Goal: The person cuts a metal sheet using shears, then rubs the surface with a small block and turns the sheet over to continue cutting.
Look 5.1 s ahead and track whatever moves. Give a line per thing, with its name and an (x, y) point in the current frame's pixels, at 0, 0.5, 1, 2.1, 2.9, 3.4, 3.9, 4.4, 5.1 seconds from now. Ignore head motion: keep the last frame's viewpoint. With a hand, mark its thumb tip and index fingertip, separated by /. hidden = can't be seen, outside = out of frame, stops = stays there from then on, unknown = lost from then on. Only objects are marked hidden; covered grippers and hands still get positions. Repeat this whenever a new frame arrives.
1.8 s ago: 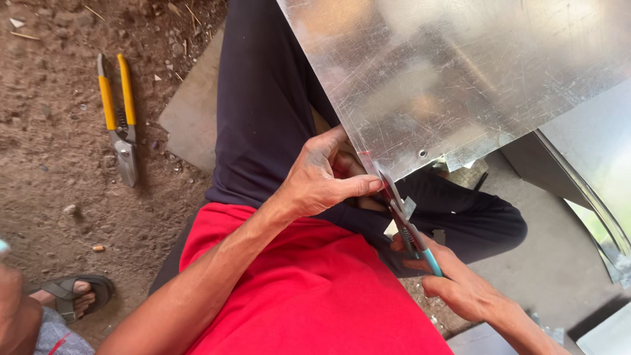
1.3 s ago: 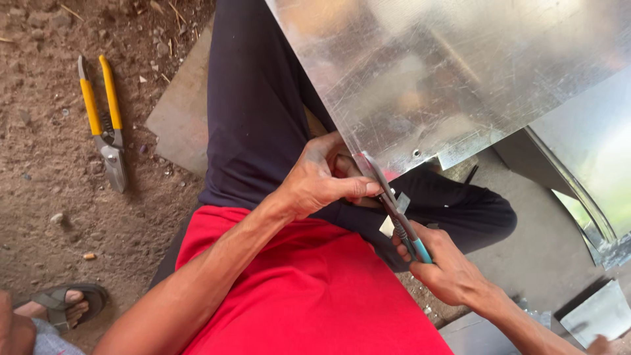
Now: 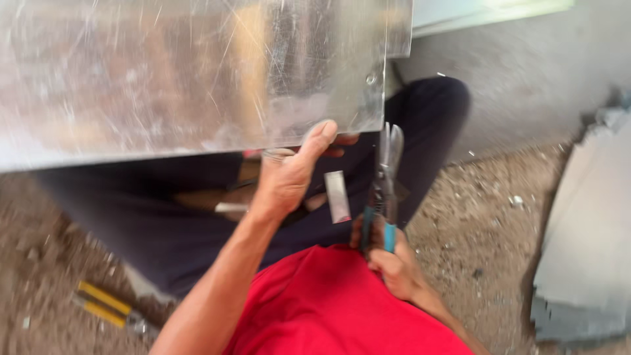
large shiny metal sheet: (207, 74) (238, 64) (214, 56) (236, 44) (237, 39) (234, 46) (208, 43) (142, 33) (111, 39)
teal-handled shears: (383, 192) (386, 185) (395, 182) (365, 180) (406, 160) (378, 178) (345, 166) (374, 209) (386, 208)
left hand: (330, 128)/(338, 123) (363, 127)/(370, 119) (332, 125)/(346, 122) (351, 120)/(337, 90) (338, 101)/(324, 66) (348, 110)/(323, 71) (343, 116)/(341, 102) (354, 116)/(356, 111) (336, 122)/(342, 119)
right hand: (375, 256)/(359, 230) (372, 238)/(367, 234) (403, 245)/(385, 213) (336, 236)/(327, 199) (429, 210)/(411, 186) (363, 254)/(345, 207) (309, 223)/(310, 200) (369, 254)/(367, 245) (373, 254)/(371, 246)

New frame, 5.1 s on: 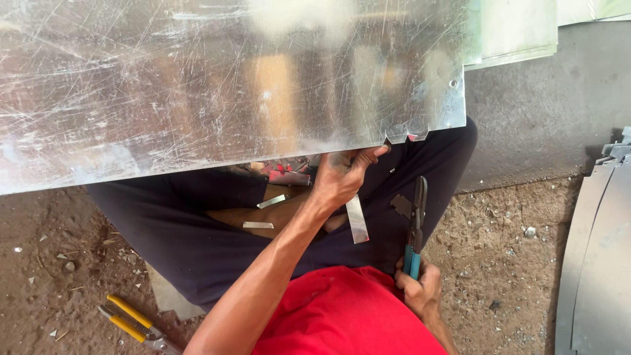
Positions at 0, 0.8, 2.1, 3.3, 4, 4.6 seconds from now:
large shiny metal sheet: (227, 79) (227, 91) (245, 103) (245, 103) (245, 103) (225, 86)
teal-handled shears: (415, 232) (424, 234) (434, 246) (442, 233) (429, 233) (435, 223)
left hand: (377, 149)/(382, 146) (380, 156)/(358, 144) (416, 144)/(408, 124) (270, 213)/(274, 198) (390, 201)/(407, 173) (168, 135)/(178, 133)
right hand: (403, 276)/(400, 268) (406, 278)/(402, 268) (416, 276)/(419, 275) (422, 273)/(419, 271) (409, 274)/(404, 270) (412, 262)/(409, 255)

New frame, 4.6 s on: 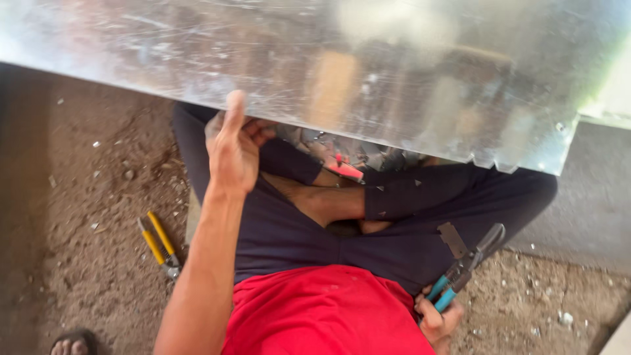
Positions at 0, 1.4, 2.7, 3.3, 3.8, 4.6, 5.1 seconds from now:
large shiny metal sheet: (330, 64) (353, 69) (351, 83) (276, 85) (203, 98) (174, 127) (219, 117)
teal-handled shears: (463, 269) (459, 191) (458, 230) (440, 201) (373, 213) (275, 194) (353, 177)
left hand: (252, 99)/(259, 101) (380, 131)/(347, 89) (465, 150)/(456, 136) (91, 139)/(121, 122) (286, 125)/(292, 117) (212, 173)/(218, 162) (299, 160)/(304, 152)
right hand: (428, 301)/(427, 293) (488, 249)/(481, 241) (432, 277)/(427, 269) (423, 250)/(417, 241) (388, 260)/(378, 249) (339, 232)/(337, 223) (404, 231)/(383, 213)

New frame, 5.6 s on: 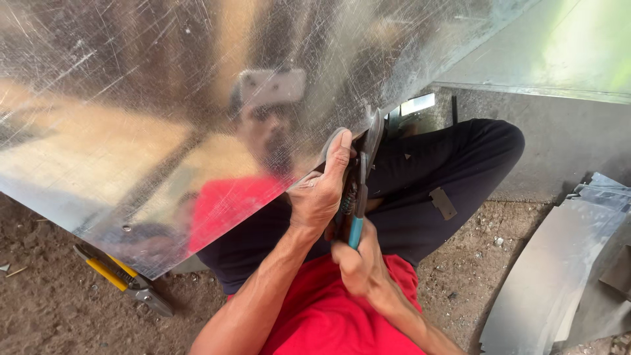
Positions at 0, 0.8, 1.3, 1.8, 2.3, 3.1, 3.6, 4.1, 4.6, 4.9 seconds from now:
large shiny metal sheet: (217, 104) (213, 75) (206, 90) (191, 83) (178, 82) (338, 75) (327, 77) (334, 70) (335, 69) (340, 67)
teal-handled shears: (361, 182) (396, 257) (386, 265) stops
small flat dark block: (443, 203) (443, 203) (443, 203) (443, 203) (413, 208) (459, 179) (455, 164) (450, 148) (446, 205) (444, 237)
left hand: (346, 144)/(345, 130) (357, 137)/(362, 111) (213, 150)/(205, 142) (34, 182)/(54, 202) (57, 202)/(77, 211) (351, 176)/(351, 197) (351, 182)/(362, 178) (356, 176)/(346, 208) (355, 169)/(355, 194) (395, 183)/(383, 222)
right hand: (339, 248)/(335, 239) (419, 291)/(424, 279) (375, 174)/(369, 156) (397, 166)/(403, 155) (414, 214)/(432, 201) (442, 168)/(448, 161) (444, 189)/(437, 176) (457, 158)/(466, 144) (445, 188)/(449, 184) (447, 232)/(460, 228)

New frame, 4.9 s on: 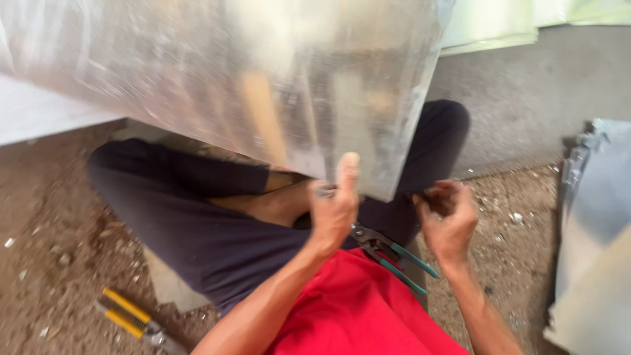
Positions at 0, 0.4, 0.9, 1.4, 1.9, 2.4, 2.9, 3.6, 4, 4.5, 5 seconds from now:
large shiny metal sheet: (256, 74) (297, 66) (322, 53) (322, 53) (322, 53) (342, 59) (354, 62) (331, 61) (286, 43) (199, 38) (178, 34)
teal-handled shears: (385, 251) (385, 251) (385, 251) (385, 251) (382, 234) (426, 219) (422, 191) (415, 212) (407, 220) (315, 175) (296, 164)
small flat dark block: (430, 202) (443, 197) (398, 175) (435, 173) (427, 177) stops
left hand: (352, 160)/(353, 198) (346, 145)/(405, 112) (361, 154)/(417, 100) (361, 131)/(411, 100) (394, 180)/(401, 163) (405, 131)/(383, 115) (408, 138)/(405, 131) (409, 136)/(414, 146) (240, 109)/(246, 130) (240, 145)/(247, 153) (230, 140)/(240, 153)
right hand: (421, 195)/(433, 188) (459, 191)/(459, 183) (414, 153)/(423, 146) (439, 150)/(445, 147) (410, 260)/(413, 254) (413, 273)/(399, 244) (410, 243)/(392, 209) (399, 257)/(386, 246) (422, 260)/(420, 254) (364, 219)/(339, 192) (350, 207)/(333, 187)

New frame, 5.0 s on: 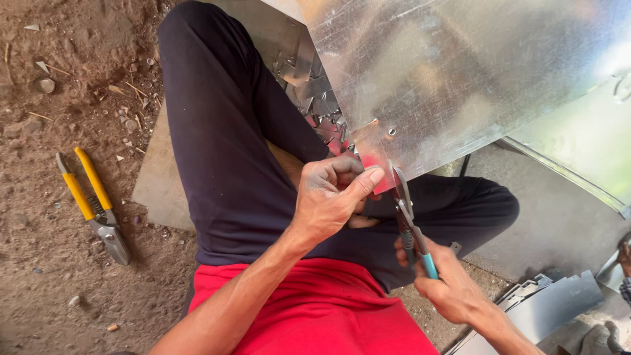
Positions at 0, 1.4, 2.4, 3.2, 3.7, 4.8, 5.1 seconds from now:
large shiny metal sheet: (449, 69) (448, 52) (374, 20) (291, 23) (345, 68) (455, 145) (451, 144)
teal-handled shears: (410, 225) (399, 199) (391, 223) (313, 160) (397, 239) (424, 271) (426, 263)
left hand: (377, 173)/(372, 188) (339, 162)/(337, 159) (262, 128)/(273, 117) (194, 120)/(204, 114) (343, 179)/(340, 158) (479, 233)/(474, 225) (476, 233)/(472, 231)
right hand: (421, 283)/(402, 247) (413, 251)/(410, 244) (409, 269)/(393, 243) (358, 196)/(354, 188) (401, 302)/(375, 273) (414, 314)/(414, 266) (409, 289)/(405, 273)

